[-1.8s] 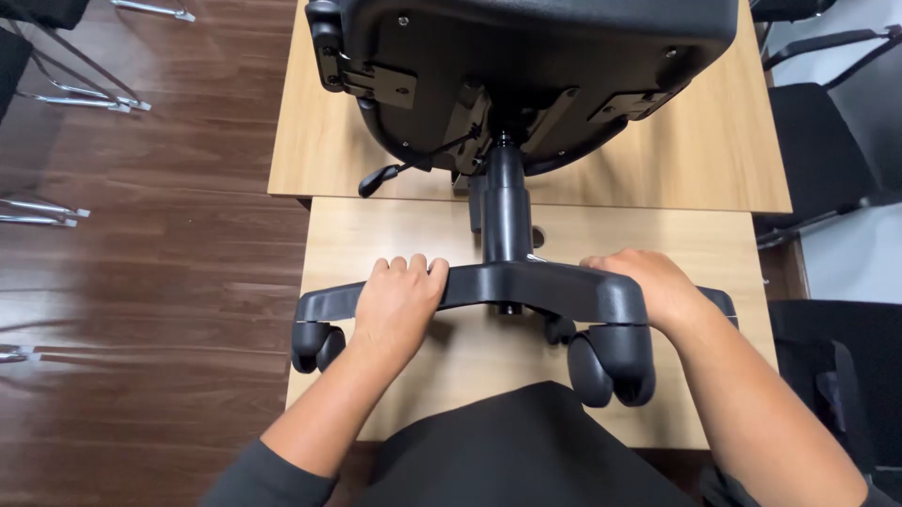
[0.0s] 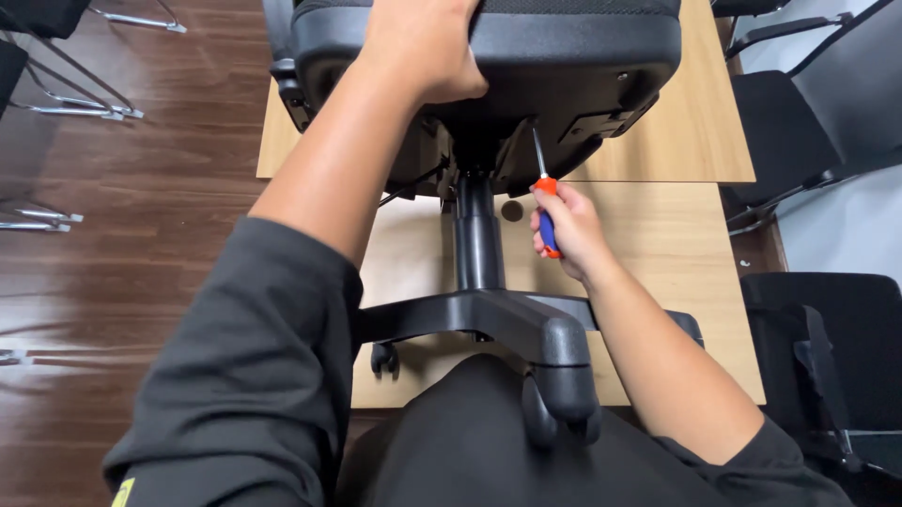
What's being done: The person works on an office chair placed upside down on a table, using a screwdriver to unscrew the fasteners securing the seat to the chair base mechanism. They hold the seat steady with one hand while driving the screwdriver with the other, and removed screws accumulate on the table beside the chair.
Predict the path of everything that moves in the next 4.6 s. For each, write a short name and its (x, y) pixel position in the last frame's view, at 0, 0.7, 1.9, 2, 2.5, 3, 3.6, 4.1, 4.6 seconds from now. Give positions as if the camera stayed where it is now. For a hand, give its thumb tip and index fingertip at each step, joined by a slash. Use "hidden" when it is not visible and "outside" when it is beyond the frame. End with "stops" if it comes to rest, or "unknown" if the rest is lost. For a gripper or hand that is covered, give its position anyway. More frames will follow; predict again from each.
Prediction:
orange and blue screwdriver: (545, 201) (548, 205) (544, 206) (541, 207) (545, 207) (568, 205) stops
right hand: (540, 194)/(530, 194) (552, 183)/(528, 195) (555, 188)/(530, 200) (543, 192)/(530, 205) (547, 208)/(554, 206) (600, 214)/(588, 219) (597, 218)/(591, 214) (595, 215)/(592, 213) (586, 218)/(596, 210)

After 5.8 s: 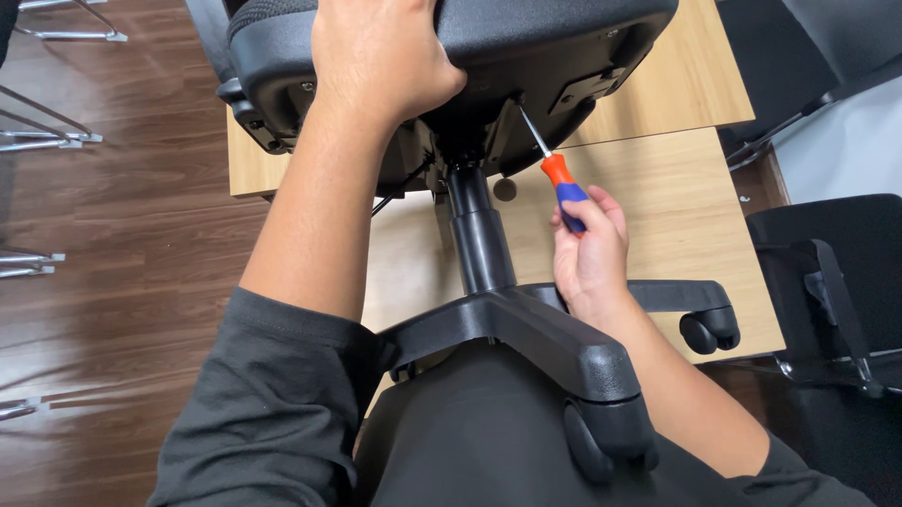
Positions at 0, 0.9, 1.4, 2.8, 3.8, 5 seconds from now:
orange and blue screwdriver: (562, 180) (559, 185) (559, 184) (522, 223) (451, 233) (443, 219)
small metal screw: (517, 99) (519, 99) (517, 101) (458, 145) (331, 257) (344, 270)
left hand: (438, 61)/(432, 6) (438, 60)/(430, 8) (467, 67)/(457, 1) (419, 113)/(442, 131) (341, 259)/(337, 252) (377, 89)/outside
right hand: (585, 196)/(592, 185) (581, 194)/(590, 185) (587, 190)/(583, 186) (538, 228)/(523, 225) (460, 236)/(450, 239) (452, 221)/(437, 224)

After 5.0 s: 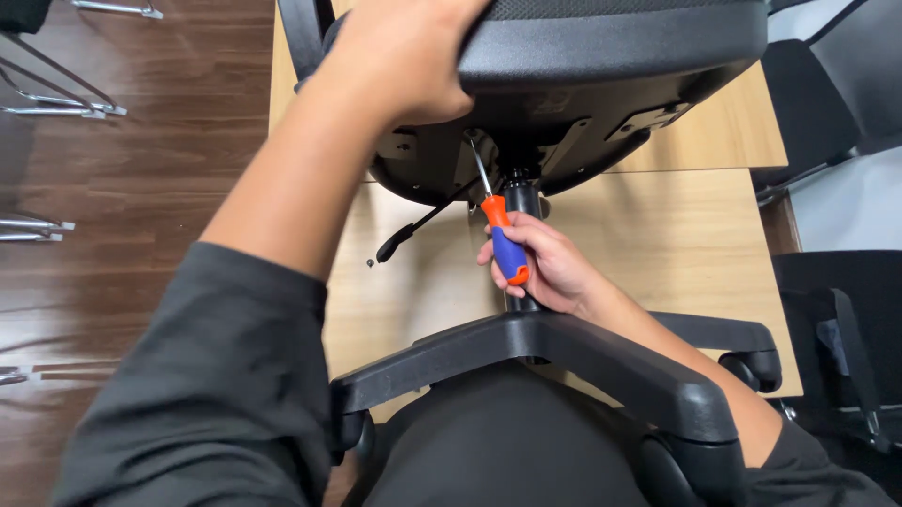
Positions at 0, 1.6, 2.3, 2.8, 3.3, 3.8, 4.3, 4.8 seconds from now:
black office chair: (521, 152) hidden (527, 152) (526, 159) (534, 157) (541, 158) (540, 157) (528, 163)
right hand: (510, 228)/(493, 230) (507, 218)/(486, 230) (495, 215)/(472, 232) (486, 213)/(478, 232) (489, 205)/(485, 225) (483, 199)/(475, 217) (497, 190)/(474, 216) (489, 200)/(474, 212)

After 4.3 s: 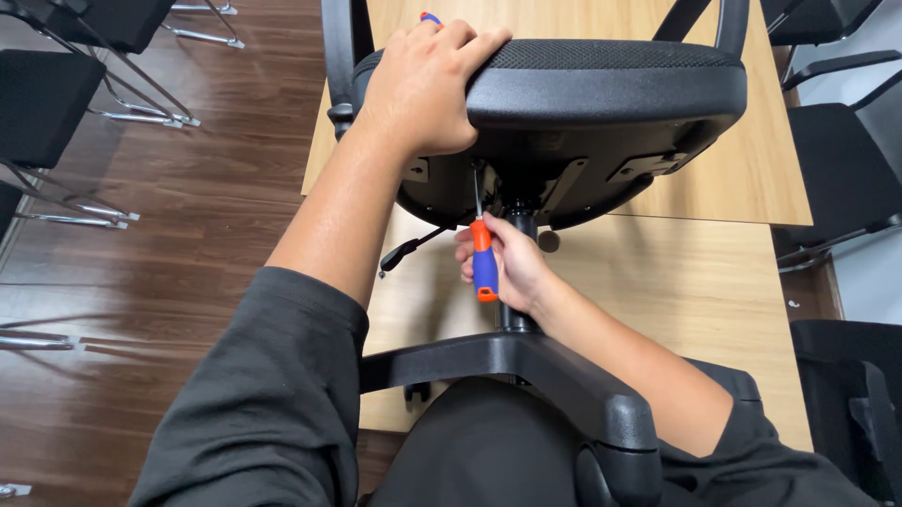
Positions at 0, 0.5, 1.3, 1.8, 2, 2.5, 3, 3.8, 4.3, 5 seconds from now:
orange and blue screwdriver: (482, 245) (486, 261) (479, 251) (478, 253) (480, 255) (477, 256) (479, 260) (486, 261) (579, 265) (508, 258)
left hand: (458, 116)/(503, 33) (483, 169)/(466, 186) (463, 164)/(479, 176) (459, 165)/(477, 177) (458, 165)/(478, 177) (452, 164)/(476, 176) (460, 163)/(476, 178) (453, 160)/(473, 172) (458, 151)/(472, 168) (447, 159)/(460, 172)
right hand: (487, 213)/(466, 236) (481, 222)/(467, 232) (475, 230)/(468, 240) (485, 226)/(466, 251) (474, 232)/(470, 244) (477, 229)/(469, 239) (478, 229)/(468, 243) (491, 231)/(474, 243) (576, 246)/(558, 240) (502, 238)/(489, 235)

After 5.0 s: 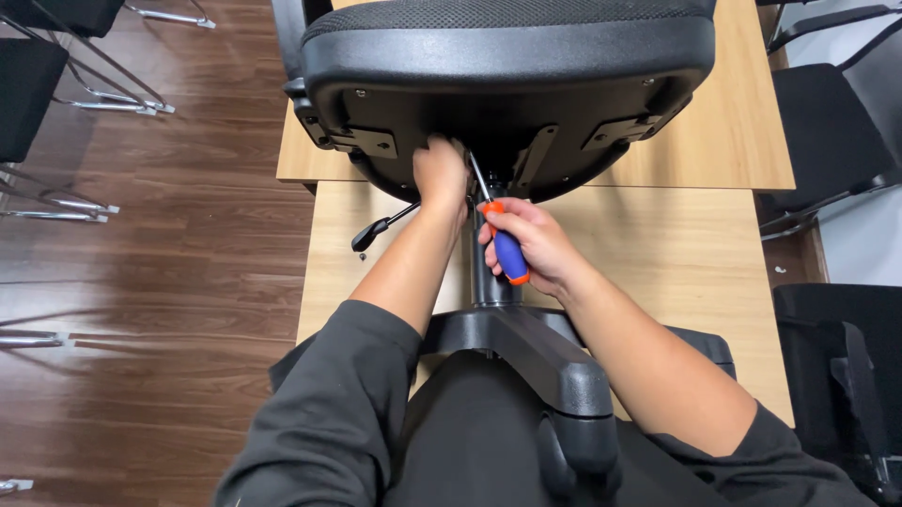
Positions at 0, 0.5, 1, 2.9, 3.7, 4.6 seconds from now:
orange and blue screwdriver: (500, 232) (500, 236) (501, 234) (485, 224) (474, 226) (471, 226)
black office chair: (492, 155) (492, 155) (492, 155) (514, 155) stops
left hand: (436, 136)/(451, 148) (434, 131)/(447, 139) (441, 130)/(463, 140) (497, 89)/(490, 8) (496, 97)/outside (497, 96)/outside
right hand: (493, 212)/(481, 210) (492, 217)/(481, 214) (492, 214)/(481, 214) (479, 197)/(472, 203) (475, 185)/(460, 206) (473, 194)/(460, 208)

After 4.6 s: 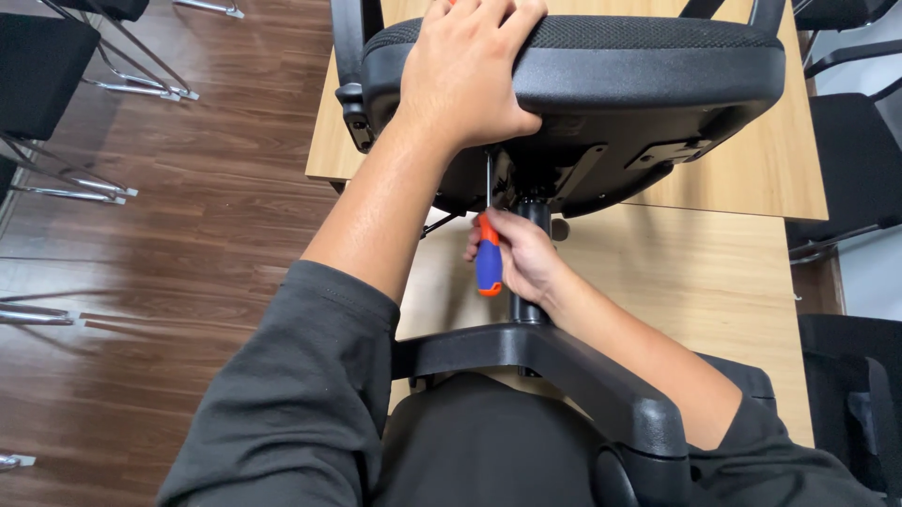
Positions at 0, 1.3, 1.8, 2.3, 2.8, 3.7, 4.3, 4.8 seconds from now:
orange and blue screwdriver: (488, 241) (498, 241) (493, 241) (494, 245) (486, 251) (499, 251) (501, 255) (552, 267)
left hand: (529, 115)/(538, 6) (532, 115)/(542, 5) (548, 122)/(547, 39) (505, 159)/(489, 173) (487, 155)/(497, 165) (484, 152)/(498, 165) (475, 147)/(496, 166) (463, 147)/(486, 163)
right hand: (493, 209)/(478, 221) (501, 206)/(480, 223) (497, 209)/(477, 225) (498, 209)/(476, 226) (490, 216)/(472, 229) (497, 217)/(481, 232) (489, 228)/(485, 235) (540, 242)/(535, 247)

